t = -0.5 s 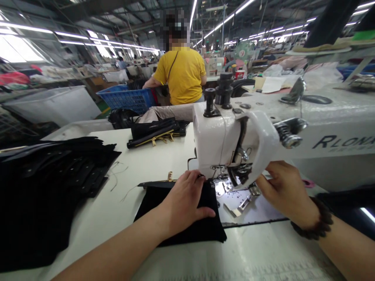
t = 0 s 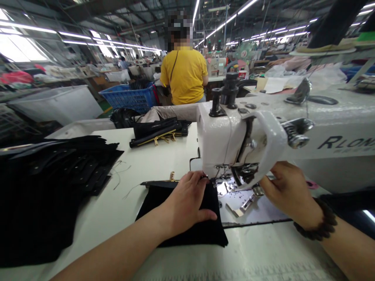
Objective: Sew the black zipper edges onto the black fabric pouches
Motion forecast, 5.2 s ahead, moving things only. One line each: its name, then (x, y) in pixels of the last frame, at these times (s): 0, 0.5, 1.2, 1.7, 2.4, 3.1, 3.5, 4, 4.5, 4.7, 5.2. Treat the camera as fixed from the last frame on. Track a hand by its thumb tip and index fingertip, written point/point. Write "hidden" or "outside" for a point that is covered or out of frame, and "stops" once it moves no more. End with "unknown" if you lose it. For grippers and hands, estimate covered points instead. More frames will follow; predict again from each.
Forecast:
black zippered fabric pouch: (178, 215) (178, 215) (179, 211) (179, 206) (176, 203) (178, 202) stops
metal swing-away seam guide: (243, 205) (243, 205) (243, 204) (243, 204) (233, 189) stops
left hand: (217, 218)/(215, 178) (217, 219)/(216, 179) (216, 214)/(213, 179) (216, 205)/(213, 173) (216, 240)/(214, 210) (216, 220)/(226, 219) (220, 223)/(225, 221) (215, 230)/(224, 221) (219, 228)/(225, 225) stops
right hand: (255, 168)/(262, 182) (254, 169)/(261, 182) (231, 208)/(223, 211) (251, 214)/(245, 204) (231, 223)/(238, 221) (227, 229)/(232, 236) (232, 236)/(236, 242) (233, 237)/(238, 242) (232, 233)/(235, 236) (232, 227)/(229, 227) (234, 236)/(235, 241)

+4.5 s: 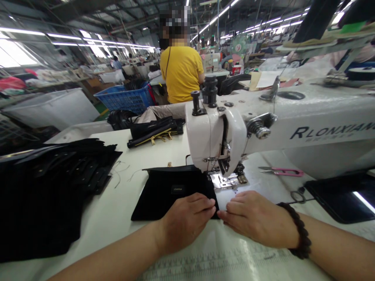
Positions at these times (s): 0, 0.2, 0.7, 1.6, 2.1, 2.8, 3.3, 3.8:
black zippered fabric pouch: (175, 194) (175, 193) (175, 194) (173, 173) (172, 170) (170, 212) (193, 231) (193, 224)
left hand: (211, 215)/(217, 213) (210, 215)/(218, 212) (210, 217)/(217, 213) (204, 190)/(208, 188) (205, 179)/(207, 180) (191, 194)/(201, 183) (194, 215)/(203, 209) (170, 191)/(168, 180)
right hand: (223, 219)/(226, 222) (223, 214)/(222, 215) (225, 222)/(227, 226) (221, 200)/(215, 195) (221, 198)/(215, 195) (219, 199)/(216, 196) (219, 200)/(216, 197) (220, 201)/(216, 200)

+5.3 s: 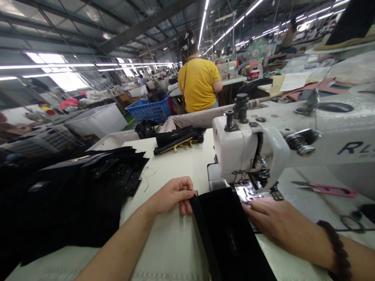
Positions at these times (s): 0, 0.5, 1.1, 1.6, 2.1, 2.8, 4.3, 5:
black zippered fabric pouch: (229, 236) (227, 236) (251, 255) (255, 255) (257, 260) (260, 262) stops
pink thread snips: (327, 189) (327, 189) (327, 189) (327, 189) (327, 189) (327, 189) (274, 232) (262, 225)
left hand: (198, 194)/(191, 193) (194, 203)/(197, 190) (231, 232)/(247, 231) (247, 264)/(255, 246) (245, 261)/(255, 248) (248, 263)/(260, 251) (254, 265)/(257, 250) (253, 264)/(256, 250)
right hand: (254, 215)/(242, 214) (258, 214)/(241, 208) (254, 203)/(243, 218) (272, 252)/(250, 241) (272, 252)/(264, 237) (266, 249)/(264, 241) (289, 225)/(278, 237) (267, 226)/(253, 217)

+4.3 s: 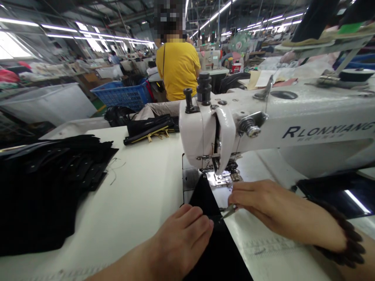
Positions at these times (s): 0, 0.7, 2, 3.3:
pink thread snips: (231, 210) (223, 205) (216, 211) (226, 201)
left hand: (209, 241)/(215, 228) (209, 241)/(215, 227) (206, 246)/(213, 232) (203, 230)/(206, 231)
right hand: (244, 203)/(234, 214) (227, 206)/(217, 199) (220, 209)/(212, 208) (228, 201)/(222, 200)

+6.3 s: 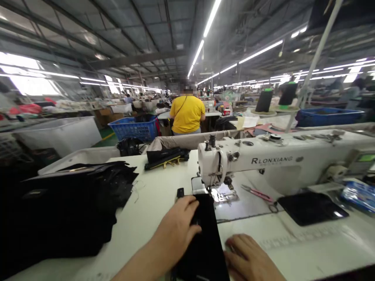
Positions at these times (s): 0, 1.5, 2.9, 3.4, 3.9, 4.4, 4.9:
black zippered fabric pouch: (200, 238) (207, 236) (203, 238) (203, 228) (201, 218) (199, 201) (195, 189)
left hand: (195, 229)/(200, 206) (223, 278)/(231, 268) outside/(226, 280) (216, 267)/(221, 267) (215, 253)/(221, 250) (208, 232)/(216, 225) (205, 208)/(210, 205)
right hand: (228, 264)/(225, 262) (249, 280)/outside unknown

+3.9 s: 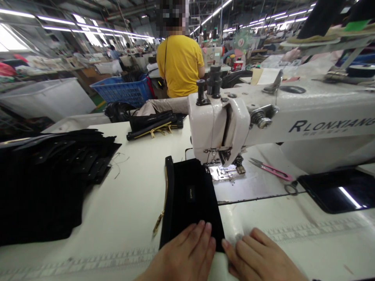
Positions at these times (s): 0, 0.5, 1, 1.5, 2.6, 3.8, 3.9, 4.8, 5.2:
black zippered fabric pouch: (192, 203) (190, 181) (186, 165) (180, 153) (172, 194) (179, 207) (179, 208) (175, 205) (175, 206)
left hand: (205, 255)/(214, 243) (199, 222)/(210, 211) (197, 191)/(204, 185) (194, 177)/(201, 171) (197, 220)/(200, 191) (199, 202)/(206, 185) (207, 204)/(211, 186) (205, 211)/(208, 197) (217, 242)/(211, 200)
right hand: (236, 256)/(223, 247) (220, 219)/(216, 217) (217, 202)/(209, 189) (214, 204)/(210, 193) (217, 198)/(213, 195) (225, 207)/(214, 200) (225, 206)/(215, 199) (237, 223)/(222, 214) (234, 228)/(216, 218)

